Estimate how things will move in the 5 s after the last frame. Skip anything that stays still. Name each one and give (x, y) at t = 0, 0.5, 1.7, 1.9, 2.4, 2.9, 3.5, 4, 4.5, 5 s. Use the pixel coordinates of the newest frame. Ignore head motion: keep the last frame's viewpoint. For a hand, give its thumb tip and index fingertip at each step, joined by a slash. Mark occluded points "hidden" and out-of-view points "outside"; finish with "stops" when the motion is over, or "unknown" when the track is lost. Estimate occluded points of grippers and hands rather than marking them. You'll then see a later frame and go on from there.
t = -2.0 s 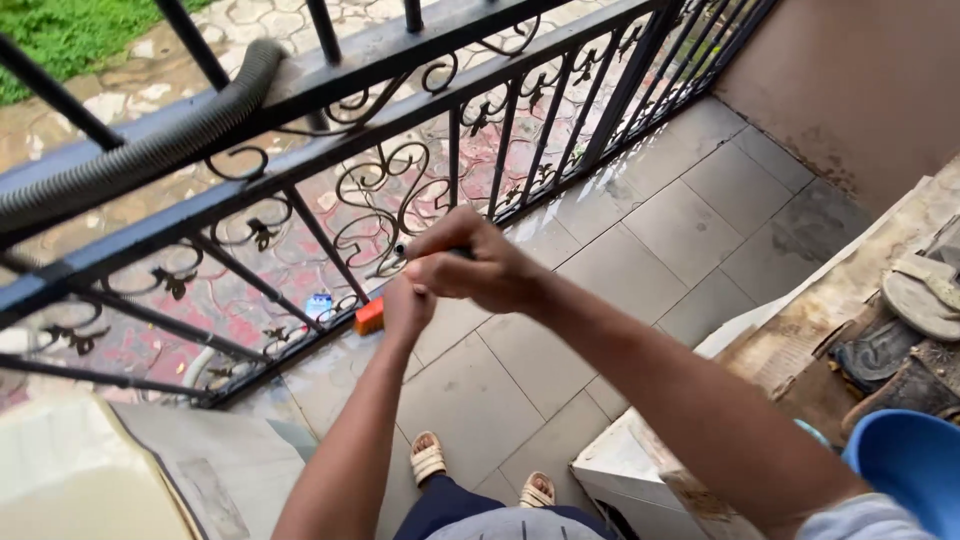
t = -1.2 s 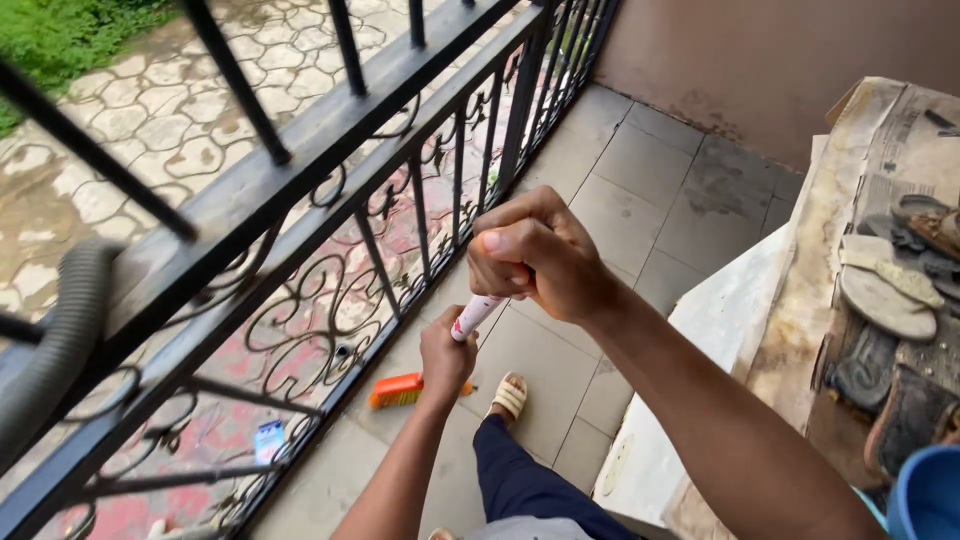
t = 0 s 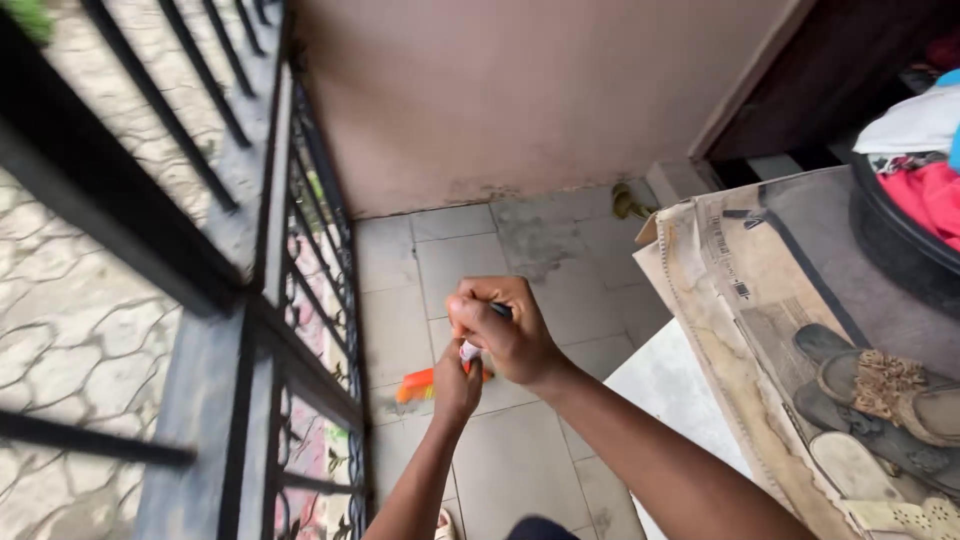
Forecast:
broom with orange head and white patterned handle: (468, 354) (513, 222) (663, 78) (693, 79) (725, 151) (706, 152) (701, 177) (772, 161) (707, 197) (654, 145)
left hand: (475, 355)/(475, 347) (517, 249)/(509, 239) (664, 148)/(663, 144) (686, 164)/(688, 160) (708, 215)/(712, 220) (658, 231)/(650, 221) (652, 246)/(652, 255) (723, 245)/(709, 250) (645, 260)/(635, 269) (588, 198)/(584, 214)
right hand: (460, 305)/(472, 334) (544, 90)/(543, 108) outside outside (769, 61)/(759, 73) (781, 44)/(761, 53) (800, 92)/(773, 92) (908, 40)/(883, 55) (811, 101)/(773, 99) (742, 51)/(714, 54)

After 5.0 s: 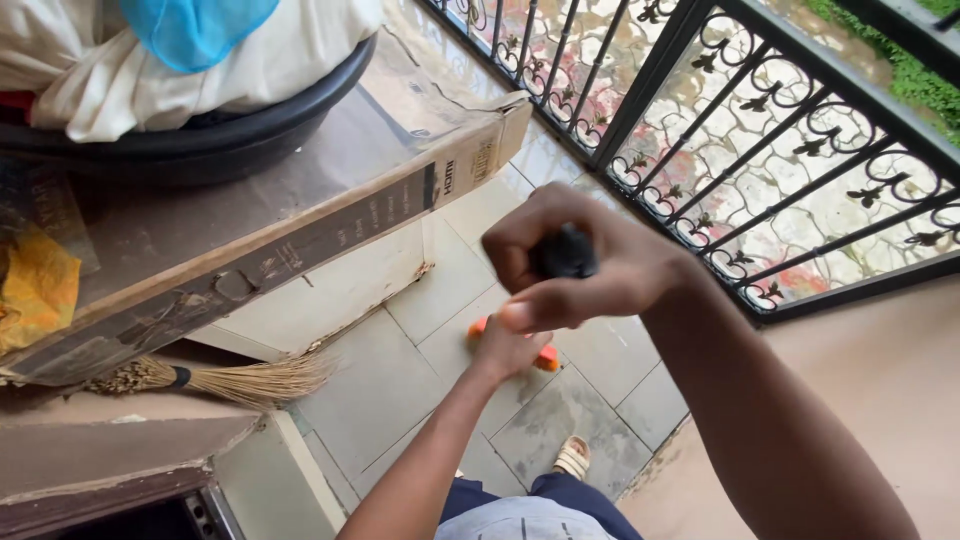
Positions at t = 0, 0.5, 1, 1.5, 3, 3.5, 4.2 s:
broom with orange head and white patterned handle: (522, 333) (729, 361) (819, 289) (932, 316) (901, 214) (913, 183) (768, 76)
left hand: (546, 322)/(535, 314) (670, 359)/(662, 365) (742, 284)/(728, 288) (843, 331)/(830, 327) (807, 232)/(799, 228) (813, 221)/(805, 221) (705, 124)/(694, 132)
right hand: (509, 318)/(563, 296) (871, 291)/(908, 319) outside outside outside outside outside

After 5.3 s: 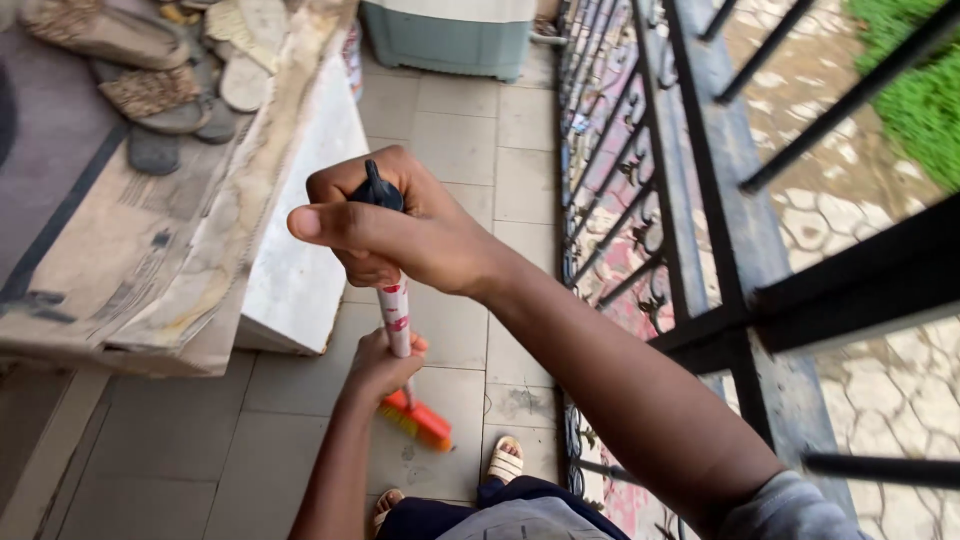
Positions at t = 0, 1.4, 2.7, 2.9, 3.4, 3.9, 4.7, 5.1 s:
broom with orange head and white patterned handle: (399, 341) (285, 227) (443, 193) (427, 201) (433, 193) (331, 158) (297, 100) (405, 125)
left hand: (418, 357)/(417, 346) (274, 285)/(263, 288) (461, 221)/(459, 222) (456, 235)/(451, 228) (445, 216)/(452, 212) (377, 196)/(377, 196) (370, 130)/(376, 116) (446, 168)/(438, 183)
right hand: (300, 229)/(383, 242) (138, 156)/(205, 158) (409, 23)/(440, 74) (383, 11)/(417, 59) (399, 73)/(439, 97) outside/(239, 6) (188, 38)/(234, 54) outside

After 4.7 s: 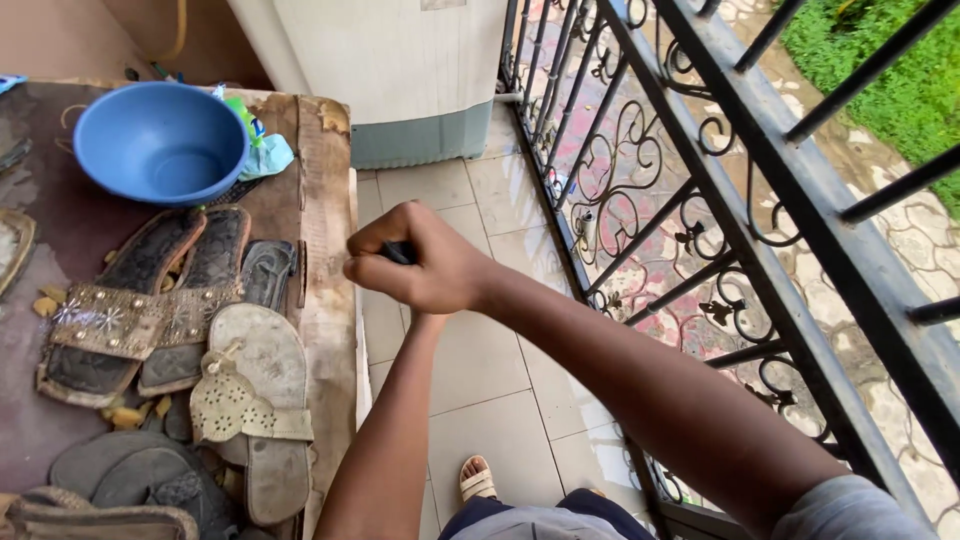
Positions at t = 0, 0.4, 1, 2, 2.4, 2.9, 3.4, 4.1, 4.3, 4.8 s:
broom with orange head and white patterned handle: (402, 258) (534, 260) (561, 205) (469, 171) (413, 194) (397, 169) (321, 125) (393, 104) (429, 89) (447, 32)
left hand: (445, 248)/(444, 230) (538, 271)/(529, 285) (548, 216)/(540, 231) (489, 176)/(496, 176) (428, 230)/(430, 231) (420, 200)/(425, 203) (360, 188)/(363, 184) (413, 164)/(424, 159) (448, 143)/(454, 148) (466, 102)/(468, 107)
right hand: (356, 270)/(401, 267) (537, 115)/(581, 141) (590, 122)/(622, 139) (456, 132)/(496, 141) (351, 4)/(404, 50) (319, 37)/(366, 62) outside outside outside outside

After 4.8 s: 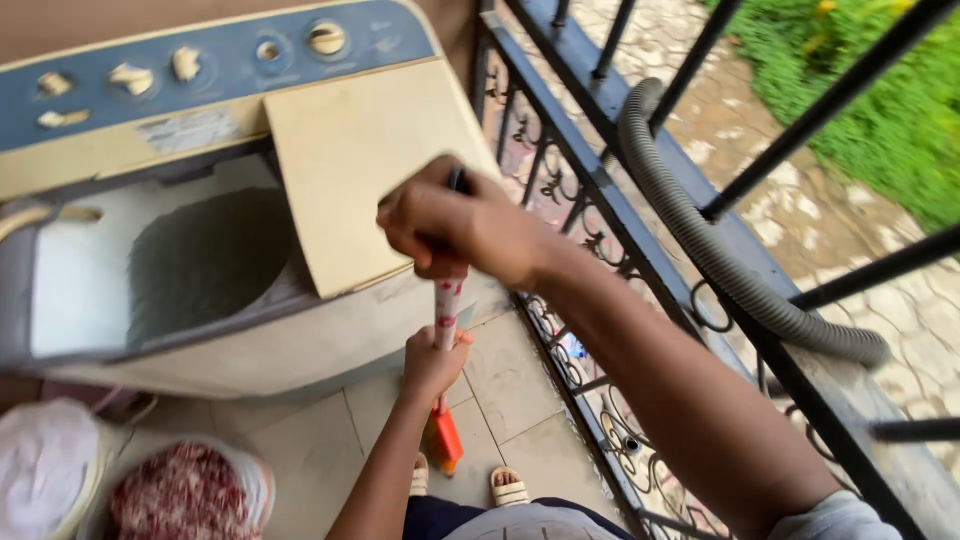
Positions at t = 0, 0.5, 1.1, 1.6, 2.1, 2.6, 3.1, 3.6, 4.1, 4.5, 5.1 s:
broom with orange head and white patterned handle: (444, 336) (538, 291) (588, 275) (620, 249) (652, 316) (666, 378) (649, 421) (653, 398) (641, 420) (647, 401) outside
left hand: (463, 341)/(465, 340) (557, 306)/(543, 315) (568, 306)/(570, 300) (623, 297)/(625, 289) (628, 379)/(632, 384) (638, 413)/(646, 417) (612, 465)/(615, 463) (623, 428)/(631, 436) (603, 468)/(603, 472) (623, 437)/(626, 434) (553, 538)/outside
right hand: (389, 218)/(432, 256) (505, 208)/(511, 218) (665, 165)/(663, 202) (670, 125)/(669, 158) (792, 159)/(758, 214) (791, 344)/(747, 387) (844, 382)/(798, 430) (771, 395)/(727, 443) (902, 345)/(826, 385) (785, 360)/(725, 391) outside

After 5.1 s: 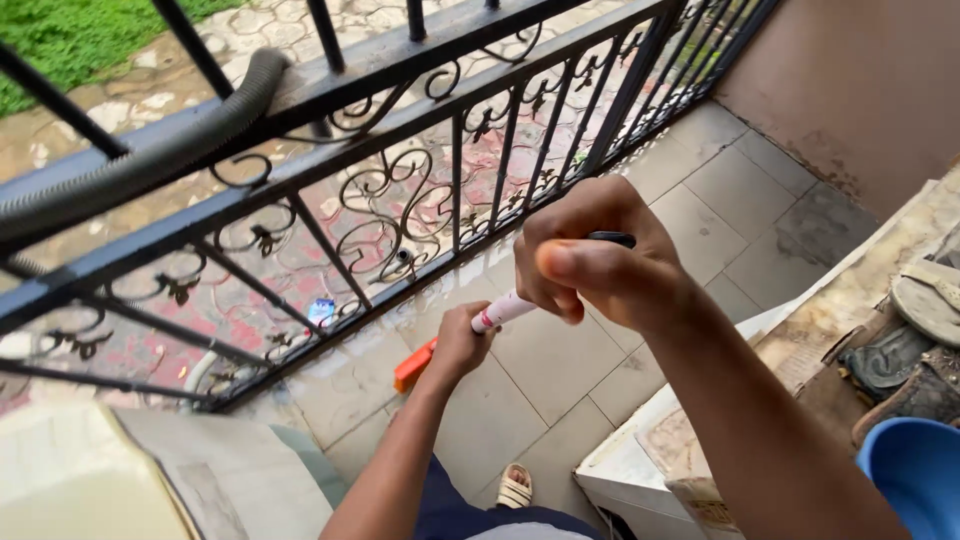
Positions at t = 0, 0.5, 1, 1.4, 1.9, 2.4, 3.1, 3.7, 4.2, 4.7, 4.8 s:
broom with orange head and white patterned handle: (486, 320) (470, 374) (450, 389) (416, 390) (382, 330) (371, 226) (413, 193) (547, 157) (629, 134) (665, 99) (672, 89)
left hand: (495, 328)/(498, 317) (478, 365)/(480, 350) (461, 371)/(465, 363) (426, 372)/(429, 358) (415, 328)/(423, 326) (411, 246)/(412, 248) (444, 227)/(450, 221) (560, 207)/(557, 208) (616, 186)/(626, 186) (653, 159)/(656, 160) (661, 152)/(664, 152)
right hand: (544, 241)/(581, 292) (505, 445)/(543, 438) (509, 487)/(551, 470) (428, 510)/(478, 480) (298, 266)/(346, 302) (311, 144)/(347, 182) (392, 100)/(430, 136) (582, 16)/(585, 55) (734, 12)/(751, 57) outside/(752, 3) outside

